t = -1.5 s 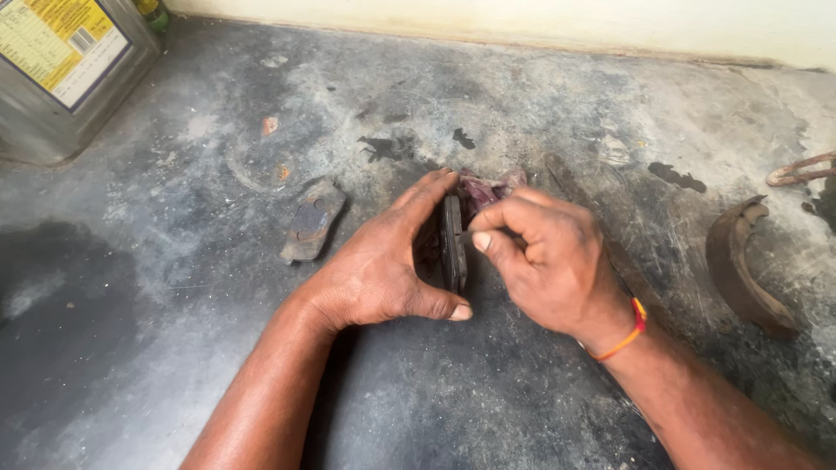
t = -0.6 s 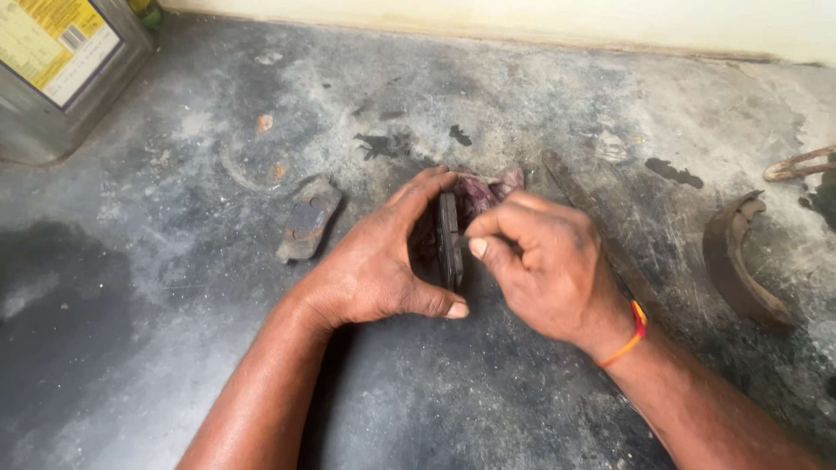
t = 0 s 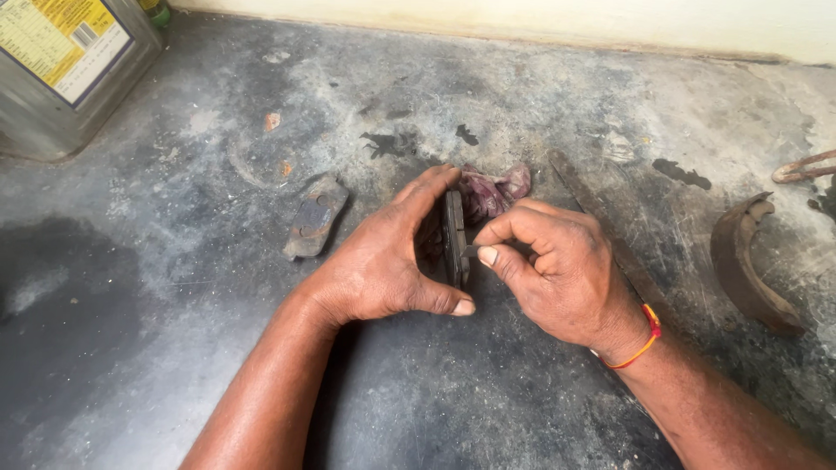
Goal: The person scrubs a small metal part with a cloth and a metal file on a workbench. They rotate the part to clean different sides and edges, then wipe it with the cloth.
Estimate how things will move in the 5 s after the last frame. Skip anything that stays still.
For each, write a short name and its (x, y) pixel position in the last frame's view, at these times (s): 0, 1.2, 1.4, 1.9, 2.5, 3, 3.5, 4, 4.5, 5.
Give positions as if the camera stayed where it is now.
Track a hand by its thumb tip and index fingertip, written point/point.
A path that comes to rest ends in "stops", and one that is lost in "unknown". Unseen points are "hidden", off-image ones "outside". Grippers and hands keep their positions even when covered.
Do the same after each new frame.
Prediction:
small thin dark scraping piece: (472, 249) (468, 233) (468, 225) (469, 225) (473, 219) (480, 198) (474, 209) stops
left hand: (465, 318)/(451, 167) (466, 322)/(444, 167) (469, 320)/(445, 166) (468, 318)/(443, 167) (467, 329)/(455, 174) (470, 334)/(464, 185) (462, 333)/(449, 175) (463, 335)/(454, 166) (464, 336)/(456, 169) (485, 309)/(449, 156)
right hand: (484, 248)/(487, 243) (482, 230)/(484, 233) (477, 222)/(483, 229) (480, 227)/(484, 228) (479, 220)/(484, 214) (489, 202)/(494, 196) (482, 209)/(488, 209) (483, 220)/(487, 214) (484, 212)/(487, 210) (486, 215)/(482, 204)

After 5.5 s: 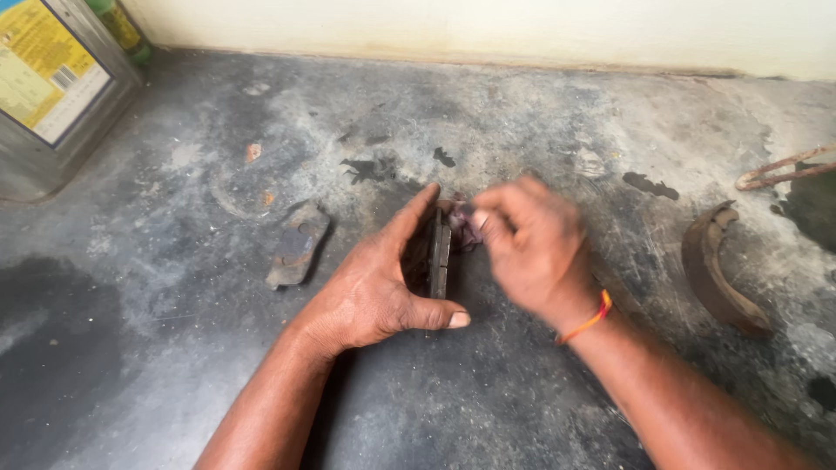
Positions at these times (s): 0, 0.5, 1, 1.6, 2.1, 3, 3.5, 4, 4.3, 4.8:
small thin dark scraping piece: (468, 210) (470, 214) (479, 213) (453, 242) (460, 235) (458, 238) (455, 275) (452, 266) (464, 243) (456, 276)
right hand: (477, 210)/(480, 209) (481, 212)/(479, 207) (495, 213)/(492, 211) (465, 240)/(466, 239) (471, 233)/(472, 227) (471, 236)/(469, 231) (468, 281)/(468, 275) (460, 267)/(458, 267) (478, 244)/(479, 238) (475, 282)/(473, 277)

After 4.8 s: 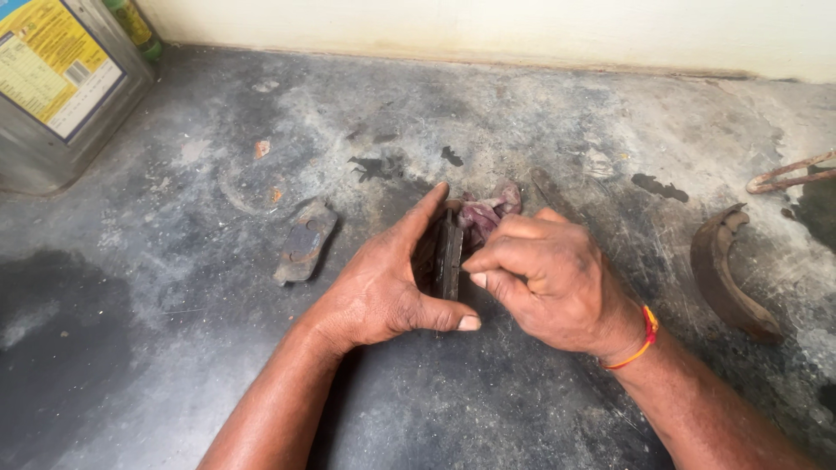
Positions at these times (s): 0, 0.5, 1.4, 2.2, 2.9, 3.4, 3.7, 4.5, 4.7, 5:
small thin dark scraping piece: (464, 272) (462, 253) (461, 275) (465, 259) (463, 261) (465, 289) (458, 257) (468, 226) (463, 235) (460, 270)
right hand: (483, 277)/(481, 273) (478, 258)/(476, 250) (477, 281)/(472, 272) (480, 264)/(481, 256) (477, 263)/(477, 261) (475, 290)/(478, 287) (469, 258)/(469, 251) (479, 225)/(482, 216) (476, 237)/(476, 234) (477, 281)/(477, 274)

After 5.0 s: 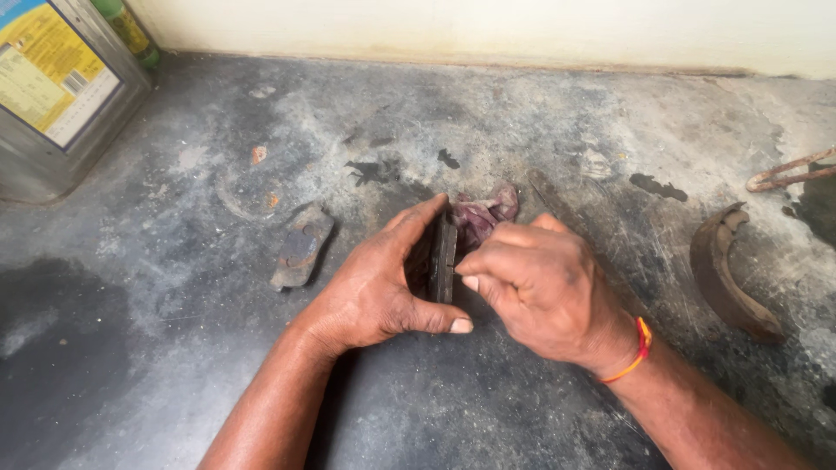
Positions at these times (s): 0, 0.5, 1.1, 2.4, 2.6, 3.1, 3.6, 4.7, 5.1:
small thin dark scraping piece: (457, 275) (455, 272) (460, 287) (471, 233) (462, 249) (472, 240) (460, 271) (495, 227) (490, 230)
left hand: (470, 336)/(437, 194) (468, 337)/(434, 195) (468, 341)/(433, 194) (474, 338)/(438, 196) (472, 338)/(438, 198) (470, 336)/(437, 195) (472, 339)/(442, 196) (445, 298)/(437, 175) (456, 275)/(445, 212)
right hand: (474, 286)/(474, 279) (467, 276)/(464, 270) (471, 287)/(472, 291) (483, 237)/(486, 233) (475, 250)/(473, 248) (487, 242)/(490, 234) (467, 273)/(471, 276) (505, 229)/(501, 221) (498, 232)/(501, 224)

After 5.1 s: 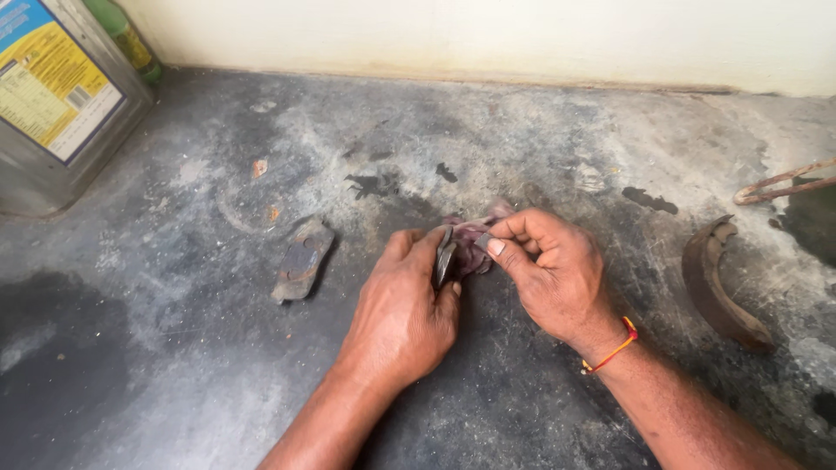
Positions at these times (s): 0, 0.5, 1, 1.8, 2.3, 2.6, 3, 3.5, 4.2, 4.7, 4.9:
dark grooved brake pad: (443, 261) (456, 245) stops
small thin dark scraping piece: (483, 242) (502, 219) (489, 225) (488, 230) (491, 229) (492, 229) (486, 232) (469, 260) (465, 259) (486, 235) (483, 238)
left hand: (450, 285)/(439, 224) (463, 264)/(462, 220) (462, 261)/(458, 218) (463, 263)/(463, 224) (456, 270)/(465, 221) (463, 268)/(467, 221) (459, 266)/(459, 228) stops
right hand: (491, 243)/(494, 235) (513, 226)/(507, 204) (502, 229)/(504, 223) (502, 230)/(501, 223) (482, 254)/(485, 252) (505, 229)/(506, 225) (495, 237)/(499, 232) (478, 258)/(479, 258) (479, 257)/(478, 258) (497, 235)/(500, 230) (488, 252)/(487, 251)

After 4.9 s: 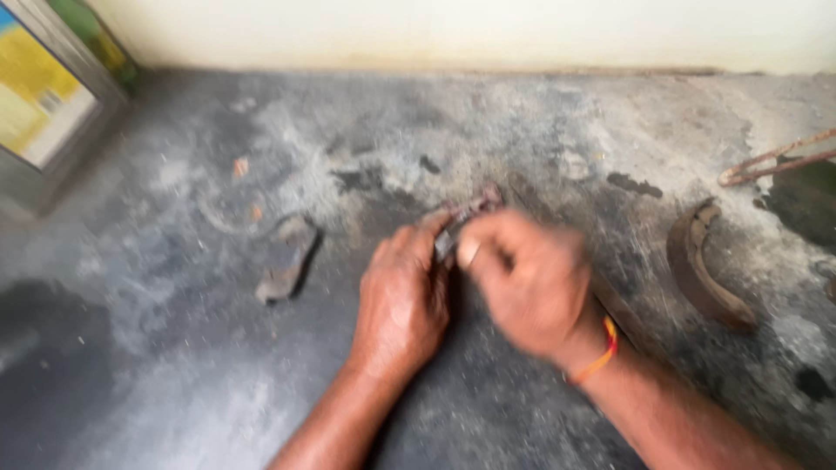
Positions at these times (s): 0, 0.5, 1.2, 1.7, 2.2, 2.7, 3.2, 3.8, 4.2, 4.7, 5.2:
dark grooved brake pad: (447, 240) (448, 237) (441, 239) (415, 281) (402, 276) (417, 290) (397, 274) (406, 273) (389, 255) (397, 261) (379, 253)
small thin dark scraping piece: (469, 229) (461, 238) (426, 271) (445, 247) (463, 223) (436, 239) (409, 289) (422, 263) (430, 256) (411, 257) (391, 311)
left hand: (442, 257)/(446, 213) (442, 258)/(442, 218) (437, 259)/(442, 210) (386, 215)/(415, 247) (376, 208)/(413, 231) (402, 214)/(420, 246) (366, 203)/(395, 226) (380, 209)/(406, 230) (352, 197)/(393, 204) (372, 198)/(400, 215) (343, 196)/(382, 209)
right hand: (473, 242)/(472, 242) (471, 237)/(472, 243) (444, 269)/(444, 266) (455, 245)/(457, 240) (469, 221)/(468, 215) (445, 238)/(446, 227) (425, 294)/(423, 285) (430, 261)/(431, 259) (438, 254)/(441, 247) (422, 256)/(425, 246) (408, 311)/(408, 306)

